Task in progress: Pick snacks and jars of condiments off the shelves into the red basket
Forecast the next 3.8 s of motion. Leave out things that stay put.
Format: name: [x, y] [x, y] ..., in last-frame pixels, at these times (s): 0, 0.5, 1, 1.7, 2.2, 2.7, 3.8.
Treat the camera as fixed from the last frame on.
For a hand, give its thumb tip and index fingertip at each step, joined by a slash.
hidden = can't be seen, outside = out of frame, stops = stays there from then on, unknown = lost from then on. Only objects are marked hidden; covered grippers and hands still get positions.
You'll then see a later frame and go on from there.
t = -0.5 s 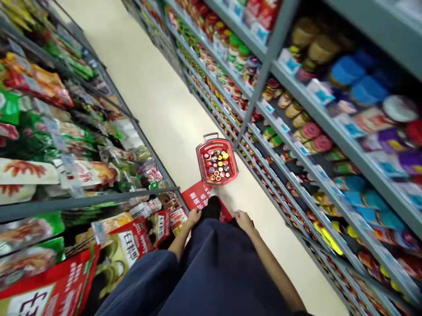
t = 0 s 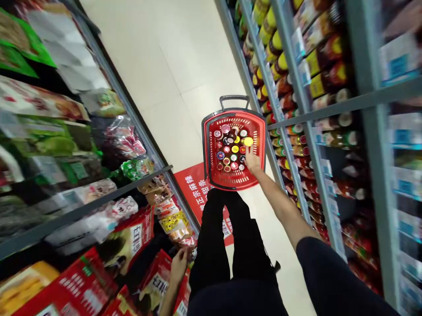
left hand: [196, 245]/[195, 248] [192, 217]/[195, 220] unknown
right hand: [237, 152]/[239, 148] [242, 153]/[248, 144] unknown

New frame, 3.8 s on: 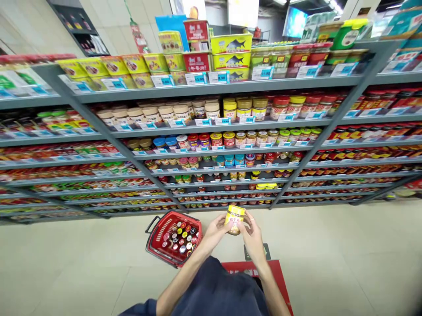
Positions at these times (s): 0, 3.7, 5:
yellow-lidded jar with yellow label: [234, 219] [227, 178] [230, 188]
left hand: [234, 222]/[234, 216] [227, 182]/[227, 179] [230, 192]/[229, 185]

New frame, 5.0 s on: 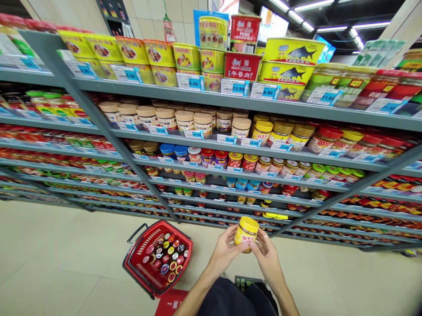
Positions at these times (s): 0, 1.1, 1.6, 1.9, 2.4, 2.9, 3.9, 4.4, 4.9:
yellow-lidded jar with yellow label: [247, 234] [267, 135] [266, 129] [264, 128] [264, 127] [265, 126] [262, 131] stops
left hand: [248, 244]/[243, 226] [271, 141]/[264, 128] [268, 136]/[262, 126] [268, 131]/[262, 116] [266, 131]/[262, 113] [263, 132]/[262, 116] [263, 132]/[258, 130] [251, 134]/[251, 133] [241, 138]/[243, 139]
right hand: [251, 240]/[253, 227] [270, 139]/[273, 123] [268, 132]/[273, 116] [265, 131]/[269, 113] [265, 129]/[266, 114] [266, 131]/[267, 116] [266, 134]/[262, 129] [279, 138]/[275, 136] [260, 141]/[258, 138]

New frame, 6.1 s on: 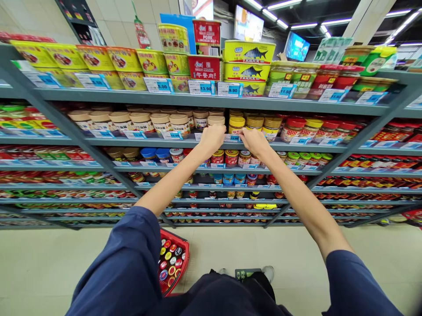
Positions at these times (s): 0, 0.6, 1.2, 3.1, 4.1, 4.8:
red-lidded jar of chili sauce: hidden hidden hidden [175, 258] [136, 272] [126, 230]
left hand: [224, 134]/[223, 134] [224, 134]/[224, 134] [226, 133]/[225, 132] outside [136, 284]/[139, 263] [104, 223]/[146, 217]
right hand: [240, 135]/[241, 134] [242, 134]/[244, 134] [245, 135]/[246, 131] [172, 267]/[172, 261] [138, 274]/[134, 256] [168, 234]/[165, 230]

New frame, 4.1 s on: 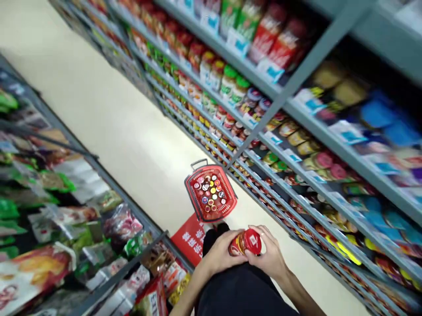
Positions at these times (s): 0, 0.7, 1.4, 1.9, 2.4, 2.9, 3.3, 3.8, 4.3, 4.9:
red-lidded jar of chili sauce: [245, 243] outside outside outside outside outside outside outside outside outside
left hand: [246, 261]/[242, 229] outside outside outside/[365, 295] outside outside outside outside outside outside
right hand: [247, 248]/[248, 226] outside/[383, 306] outside outside outside outside outside outside outside outside

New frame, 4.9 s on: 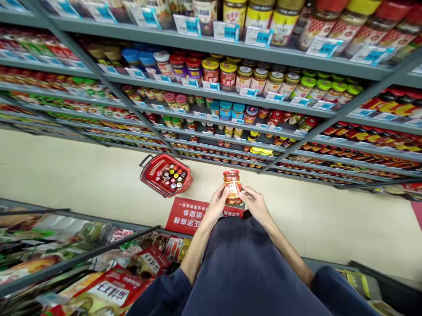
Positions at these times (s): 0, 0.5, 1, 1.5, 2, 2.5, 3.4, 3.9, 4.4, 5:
red-lidded jar of chili sauce: [232, 188] [233, 167] [235, 160] [236, 151] [238, 146] stops
left hand: [231, 186]/[235, 183] [231, 163]/[234, 164] [235, 161]/[235, 156] [237, 157]/[236, 150] [239, 151]/[237, 145] unknown
right hand: [240, 194]/[238, 184] [239, 168]/[237, 165] [235, 163]/[237, 158] [236, 157]/[239, 151] [238, 151]/[240, 146] [240, 152]/[242, 146] [240, 152]/[240, 151] [240, 152]/[241, 152] [240, 151]/[241, 152] [243, 153]/[244, 149]

